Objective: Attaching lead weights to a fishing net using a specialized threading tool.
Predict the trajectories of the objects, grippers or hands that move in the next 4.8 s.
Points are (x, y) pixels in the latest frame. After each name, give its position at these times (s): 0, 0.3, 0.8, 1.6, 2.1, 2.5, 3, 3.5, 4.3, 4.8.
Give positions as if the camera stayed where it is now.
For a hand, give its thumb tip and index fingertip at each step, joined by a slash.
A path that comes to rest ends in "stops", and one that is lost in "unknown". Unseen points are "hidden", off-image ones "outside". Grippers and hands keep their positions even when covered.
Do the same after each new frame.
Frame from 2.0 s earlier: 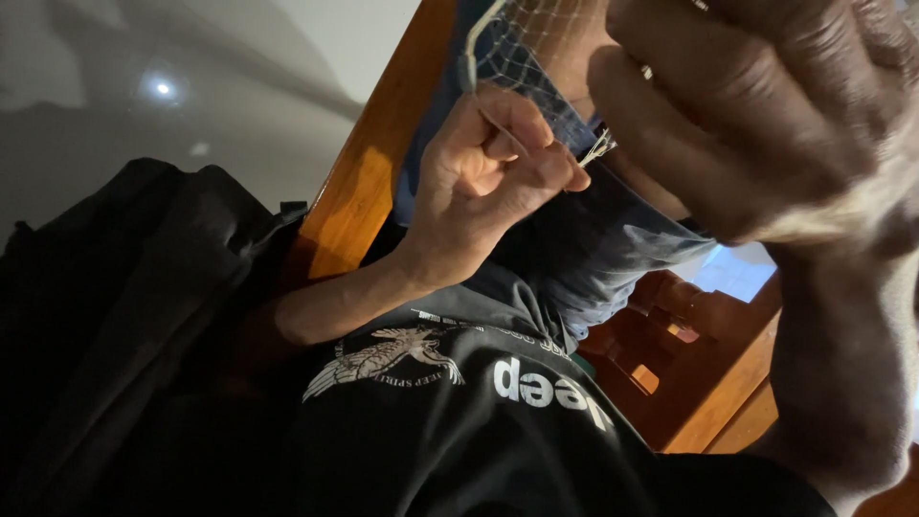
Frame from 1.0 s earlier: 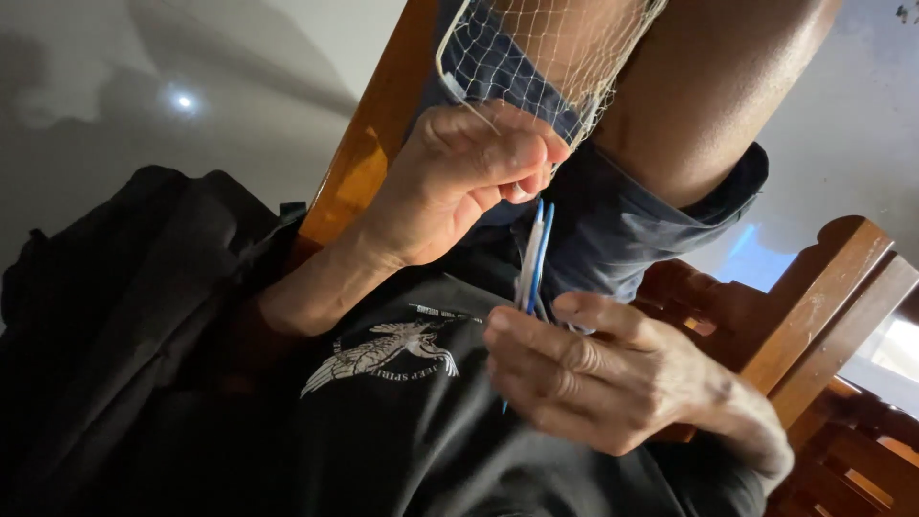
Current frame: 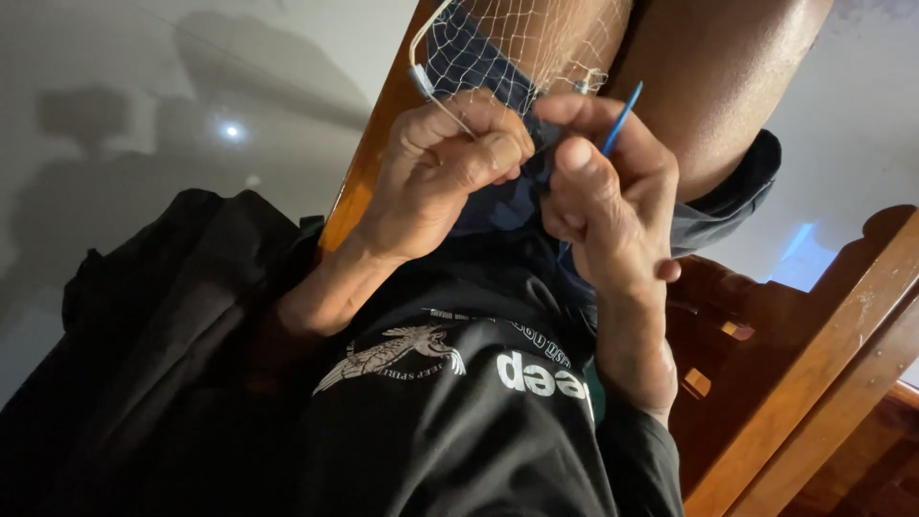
blue netting needle: (603, 151) (622, 168) (632, 231) (617, 290) (685, 273) (628, 287) (540, 288) (608, 276) (636, 110) (618, 112)
fishing net with lead weights: (517, 57) (525, 65) (518, 84) (516, 87) (508, 72) (497, 59) (495, 61) (487, 54) (493, 53) (506, 59)
left hand: (510, 148)/(522, 158) (519, 170)/(535, 174) (524, 167)/(533, 171) (505, 151)/(528, 163) (493, 159)/(496, 169) (517, 158)/(463, 151) (491, 153)/(453, 146) (510, 131)/(458, 127) (518, 140)/(461, 127) (532, 160)/(477, 141)
right hand: (576, 147)/(544, 113) (570, 152)/(575, 130) (574, 223)/(577, 229) (582, 235)/(588, 228) (650, 218)/(649, 207) (626, 204)/(610, 217) (528, 219)/(530, 218) (572, 239)/(582, 217) (633, 92)/(625, 102) (630, 93)/(597, 110)

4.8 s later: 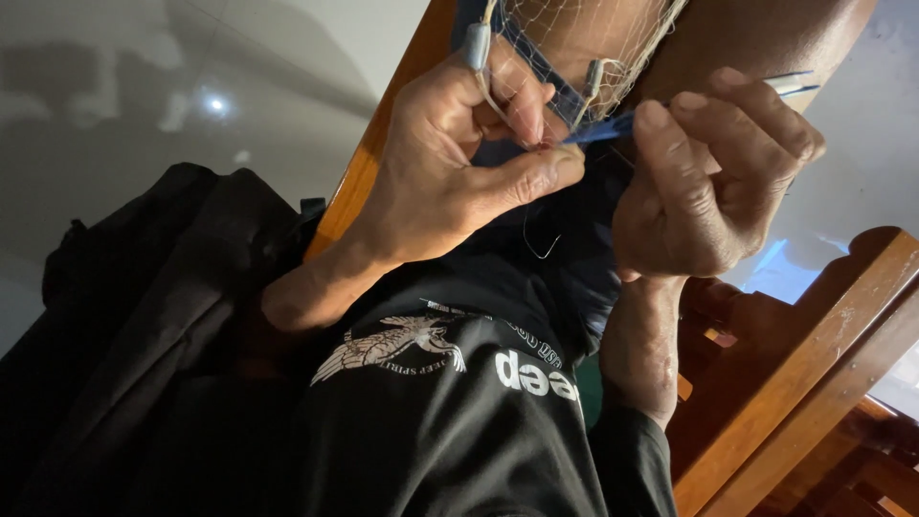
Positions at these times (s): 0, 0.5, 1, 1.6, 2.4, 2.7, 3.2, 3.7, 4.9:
blue netting needle: (668, 118) (622, 134) (623, 126) (532, 207) (574, 287) (581, 295) (605, 275) (629, 233) (612, 270)
fishing net with lead weights: (567, 55) (589, 60) (590, 61) (583, 65) (604, 71) (601, 67) (591, 75) (589, 68) (605, 85)
left hand: (579, 161)/(528, 138) (585, 176)/(545, 145) (582, 178)/(545, 114) (592, 156)/(529, 101) (600, 156)/(535, 101) (609, 159)/(540, 107) (601, 145)/(531, 115) (587, 134)/(522, 89) (612, 159)/(551, 113)
right hand: (680, 100)/(648, 114) (634, 134)/(628, 145) (548, 171)/(576, 211) (491, 398)/(489, 309) (588, 281)/(612, 164) (596, 279)/(616, 136) (611, 232)/(596, 135) (661, 209)/(701, 147) (611, 244)/(603, 138)

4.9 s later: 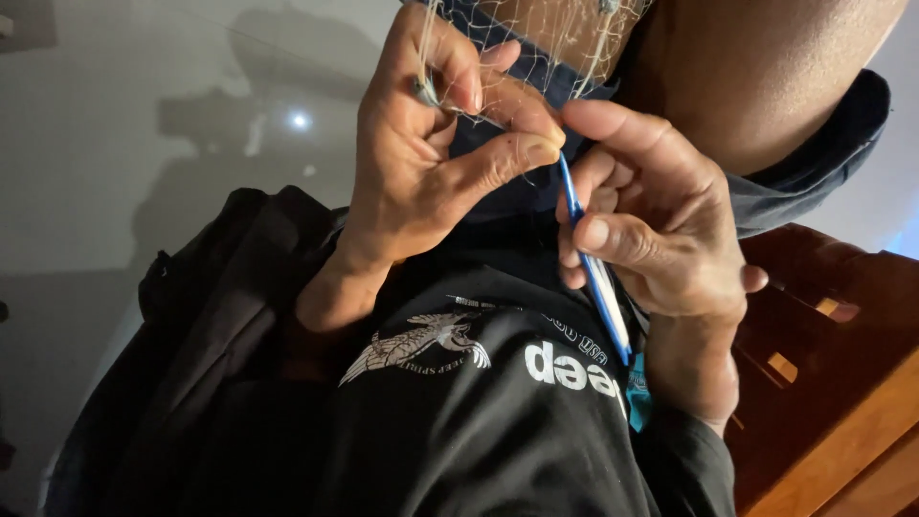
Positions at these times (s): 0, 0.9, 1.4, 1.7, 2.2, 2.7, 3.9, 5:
blue netting needle: (592, 261) (633, 172) (684, 86) (776, 119) (635, 172) (678, 147) (647, 222) (617, 210)
fishing net with lead weights: (524, 55) (520, 54) (521, 56) (510, 61) (509, 73) (514, 69) (517, 67) (493, 44)
left hand: (554, 138)/(468, 99) (561, 135)/(469, 113) (563, 142)/(463, 118) (559, 150)/(456, 127) (566, 160)/(457, 143) (551, 150)/(456, 121) (500, 105)/(447, 103) (468, 124)/(491, 31)
right hand: (583, 233)/(572, 107) (662, 125)/(646, 59) (898, 47)/(850, 48) (911, 58)/(902, 59) (524, 250)/(568, 132) (589, 162)/(582, 164) (549, 189)/(551, 183) (520, 143)/(536, 133)

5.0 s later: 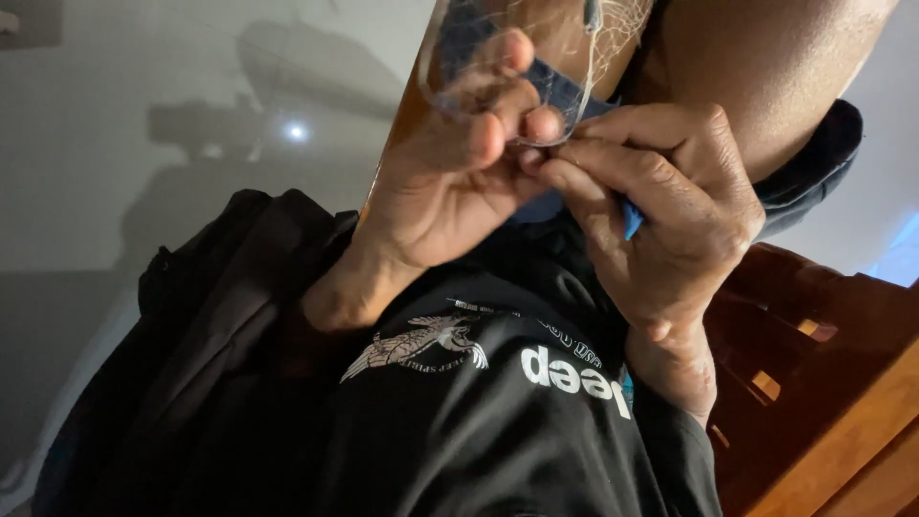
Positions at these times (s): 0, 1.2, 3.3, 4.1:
blue netting needle: (632, 218) (603, 156) (741, 300) (611, 179)
fishing net with lead weights: (524, 65) (427, 47) (487, 67) (493, 68)
left hand: (496, 136)/(520, 54) (402, 121)/(394, 105) (491, 128)/(441, 107) (502, 144)/(447, 117)
right hand: (544, 154)/(559, 146) (504, 101)/(528, 94) (745, 342)/(715, 275) (614, 185)/(630, 180)

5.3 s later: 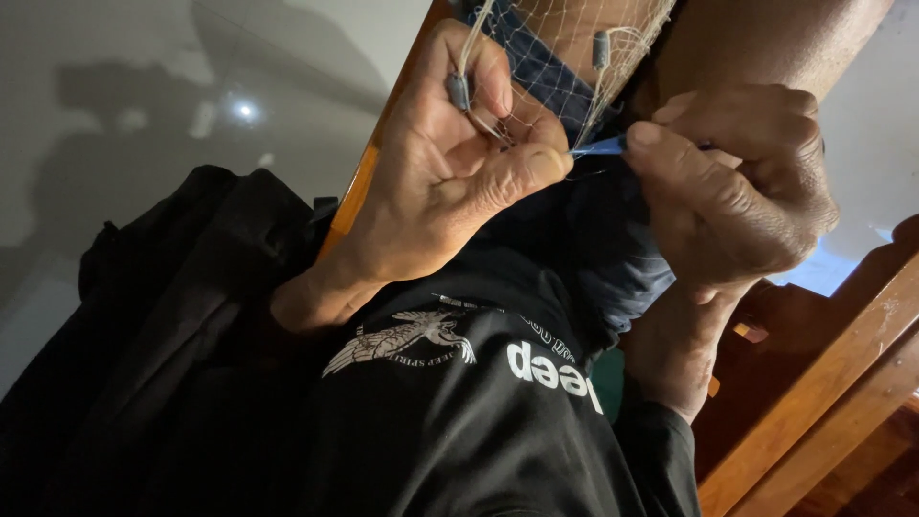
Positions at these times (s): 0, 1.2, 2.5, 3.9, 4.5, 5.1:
blue netting needle: (653, 146) (588, 157) (604, 328) (624, 303) (571, 327) (570, 347)
fishing net with lead weights: (560, 65) (573, 66) (561, 61) (580, 82) (583, 85) (552, 70)
left hand: (558, 158)/(496, 116) (556, 167)/(515, 114) (553, 119)/(488, 96) (575, 174)/(516, 142) (566, 181)/(514, 148) (536, 181)/(470, 149)
right hand: (659, 110)/(639, 133) (620, 157)/(609, 133) (613, 310)/(659, 321) (582, 286)/(614, 244) (552, 281)/(548, 269) (549, 290)/(537, 280)

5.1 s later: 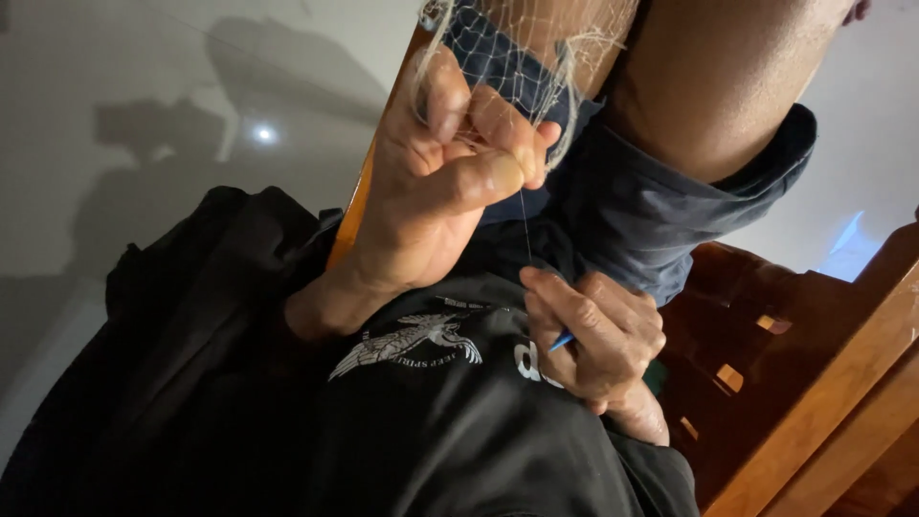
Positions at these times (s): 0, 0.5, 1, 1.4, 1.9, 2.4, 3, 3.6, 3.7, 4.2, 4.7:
blue netting needle: (566, 339) (643, 351) (639, 341) (629, 321) (694, 324) (625, 245) (586, 104) (574, 123) (569, 131) (585, 166) (511, 326)
fishing net with lead weights: (517, 65) (534, 73) (506, 58) (491, 57) (475, 67) (470, 82) (480, 85) (498, 86) (499, 87) (527, 88) (550, 93)
left hand: (513, 174)/(445, 147) (544, 195)/(498, 106) (491, 149)/(506, 141) (435, 119)/(466, 116) (429, 116)/(451, 111) (455, 131)/(472, 127) (472, 143)/(483, 142) (492, 152)/(497, 151) (495, 154)/(502, 155) (527, 180)/(534, 180) (538, 152)/(544, 150)
right hand: (542, 283)/(529, 273) (593, 290)/(587, 278) (576, 269)/(574, 266) (570, 251)/(565, 240) (626, 243)/(620, 237) (639, 289)/(649, 217) (656, 5)/(628, 58) (580, 60)/(577, 83) (580, 77)/(570, 98) (549, 252)/(541, 207) (517, 370)/(468, 382)

